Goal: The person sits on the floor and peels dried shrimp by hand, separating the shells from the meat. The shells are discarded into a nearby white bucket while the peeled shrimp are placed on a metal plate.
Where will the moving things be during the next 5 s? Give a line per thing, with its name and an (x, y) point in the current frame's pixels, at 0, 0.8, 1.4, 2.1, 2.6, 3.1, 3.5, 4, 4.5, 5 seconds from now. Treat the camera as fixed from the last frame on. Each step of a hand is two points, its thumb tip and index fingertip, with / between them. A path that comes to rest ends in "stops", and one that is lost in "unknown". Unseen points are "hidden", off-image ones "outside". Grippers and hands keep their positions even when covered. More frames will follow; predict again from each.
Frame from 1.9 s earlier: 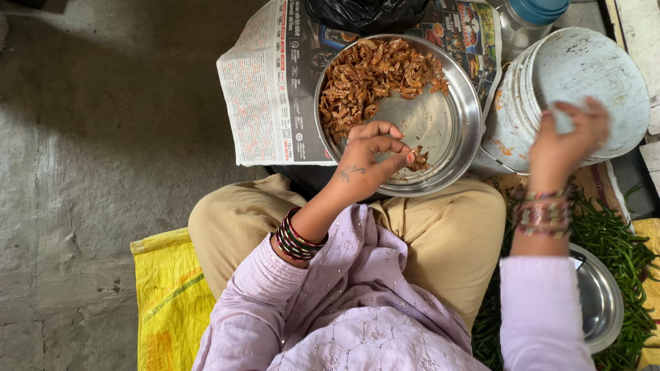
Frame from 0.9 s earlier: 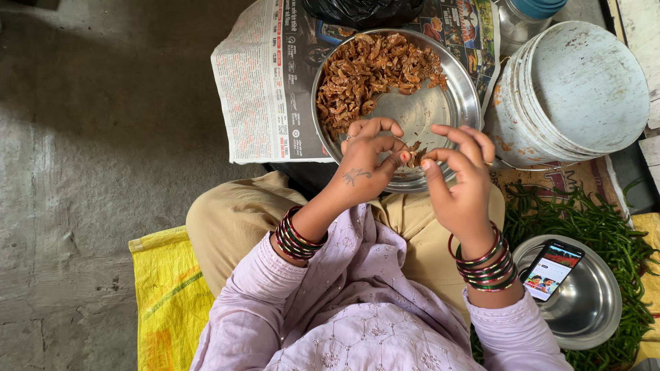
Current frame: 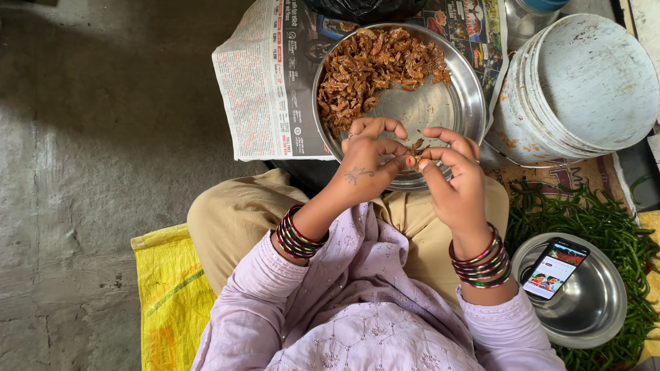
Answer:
dried shrimp: (417, 159) (416, 166) (372, 116) hidden hidden hidden hidden hidden hidden hidden
left hand: (409, 164)/(409, 158) (407, 171)/(411, 169) (372, 123)/(370, 118) (366, 126)/(366, 107) (387, 143)/(392, 132) (406, 162)/(403, 155) (409, 156)/(404, 152) (401, 150)/(400, 147) (403, 149)/(399, 148) (404, 149)/(403, 143)
right hand: (423, 165)/(419, 162) (428, 169)/(425, 168) (581, 121)/(577, 123) (533, 120)/(545, 105) (422, 165)/(422, 156) (418, 162)/(421, 157) (423, 154)/(423, 150) (585, 109)/(577, 105) (599, 113)/(598, 112) (418, 168)/(426, 156)

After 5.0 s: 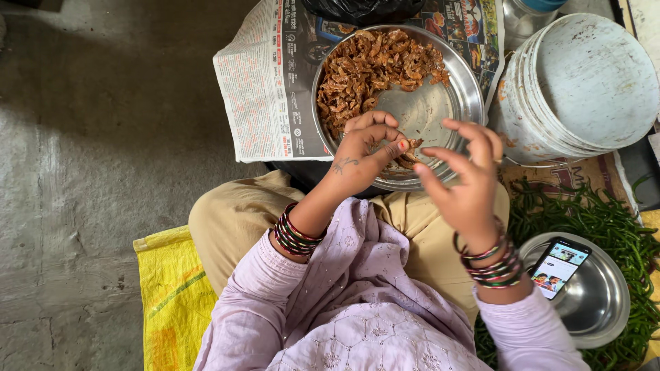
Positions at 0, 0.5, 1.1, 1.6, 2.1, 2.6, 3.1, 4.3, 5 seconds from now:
dried shrimp: (409, 145) (417, 158) (421, 165) (404, 139) (410, 147) (414, 152) (405, 149) (381, 125) hidden
left hand: (405, 149)/(403, 143) (414, 154)/(416, 159) (406, 164)/(411, 157) (402, 144)/(401, 142) (406, 151)/(404, 146) (405, 155)/(403, 149) (401, 152)/(399, 148) (376, 126)/(379, 126) (350, 104)/(343, 104)
right hand: (419, 168)/(427, 156) (428, 170)/(430, 169) (437, 178)/(433, 177) (571, 119)/(569, 117) (482, 130)/(483, 125) (417, 160)/(420, 156) (427, 162)/(424, 159) (574, 107)/(565, 106) (579, 89)/(567, 106)

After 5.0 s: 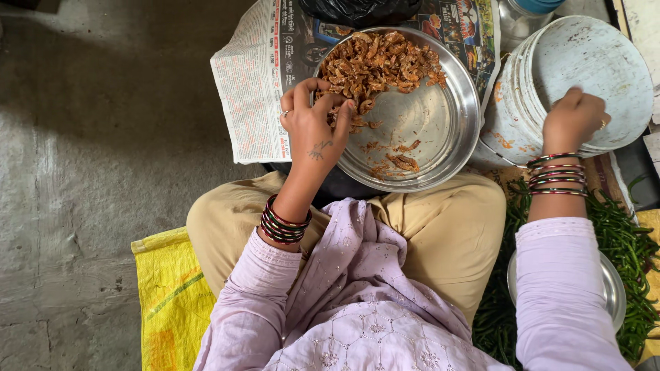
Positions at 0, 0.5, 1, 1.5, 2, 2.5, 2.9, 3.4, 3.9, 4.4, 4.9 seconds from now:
left hand: (349, 105)/(342, 105) (374, 130)/(371, 122) (395, 156)/(397, 148) (399, 161)/(399, 154) (403, 163)/(401, 156) (401, 152)/(398, 145) (400, 148)/(401, 142) (397, 149)/(395, 140) (345, 111)/(342, 110) (342, 115)/(338, 114) (366, 120)/(354, 119)
right hand: (574, 90)/(562, 107) (421, 154)/(422, 148) (412, 158)/(415, 154) (427, 144)/(420, 150) (415, 153)/(416, 151) (435, 143)/(427, 131) (407, 160)/(411, 155) (406, 158)/(394, 152) (586, 107)/(579, 104) (560, 114)/(560, 109) (478, 137)/(482, 130)

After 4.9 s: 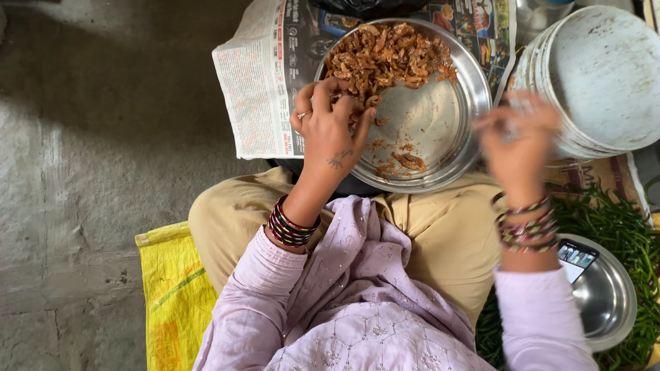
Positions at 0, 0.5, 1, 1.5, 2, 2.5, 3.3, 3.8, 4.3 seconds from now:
dried shrimp: (410, 162) (411, 166) (413, 149) (407, 155) (415, 152) (416, 148) (411, 150) (414, 151) (407, 153)
left hand: (369, 115)/(357, 114) (386, 138)/(382, 127) (404, 153)/(404, 143) (401, 161)/(398, 153) (409, 154)/(409, 148) (408, 151)/(411, 144) (405, 150)/(405, 145) (407, 153)/(409, 147) (404, 145)/(405, 139)
right hand: (486, 132)/(490, 125) (418, 172)/(426, 167) (420, 155)/(417, 152) (416, 163)/(419, 156) (419, 158)/(421, 157) (421, 154)/(420, 149) (420, 156)/(419, 154) (425, 158)/(415, 150) (413, 161)/(416, 154)

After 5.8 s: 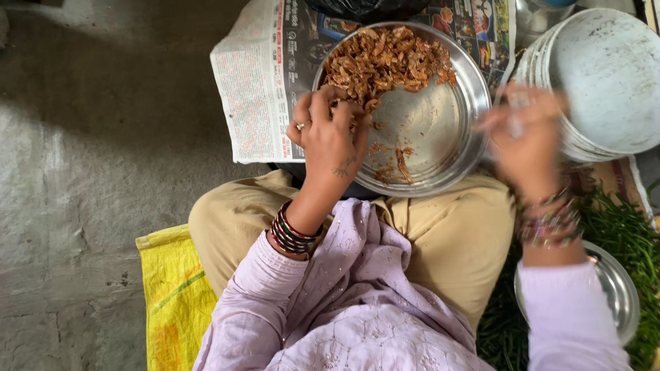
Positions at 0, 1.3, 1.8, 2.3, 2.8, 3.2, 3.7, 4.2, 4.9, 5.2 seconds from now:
dried shrimp: (402, 165) (408, 151) (410, 142) (407, 147) (409, 148) (406, 145) (407, 147) (388, 131) hidden hidden
left hand: (367, 121)/(358, 115) (403, 155)/(401, 147) (402, 152)/(403, 144) (401, 155)/(398, 146) (404, 152)/(401, 149) (401, 147)/(398, 141) (399, 151)/(399, 144) (381, 133)/(384, 127) (367, 139)/(367, 138) (366, 119)/(354, 101)
right hand: (491, 130)/(492, 129) (415, 154)/(420, 149) (416, 151)/(415, 143) (413, 153)/(415, 152) (437, 141)/(434, 145) (411, 160)/(409, 153) (412, 161)/(412, 157) (433, 153)/(427, 151) (596, 111)/(584, 110) (582, 102)/(584, 106)

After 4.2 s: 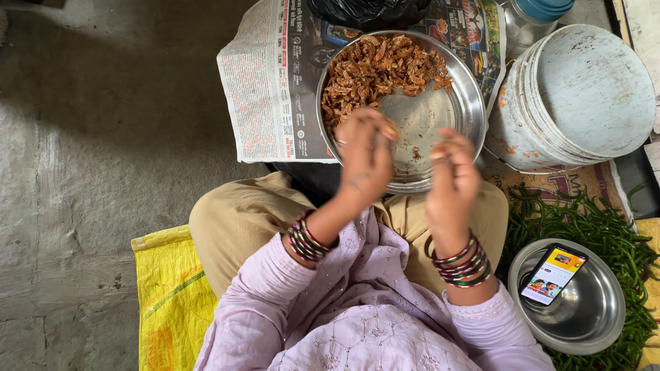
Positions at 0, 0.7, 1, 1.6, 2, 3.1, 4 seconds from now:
small heap of shrimp shell crumbs: hidden (386, 174) (386, 174) (386, 174) (386, 174) (366, 166) (384, 172)
left hand: (387, 133)/(389, 128) (373, 139)/(372, 138) (372, 120)/(360, 102) (344, 110)/(333, 76) (332, 119)/(311, 68) stops
right hand: (436, 154)/(431, 152) (590, 120)/(579, 120) (577, 112)/(579, 116) (552, 110)/(548, 95) (445, 120)/(434, 109) (377, 159)/(360, 156) (391, 166)/(375, 156)

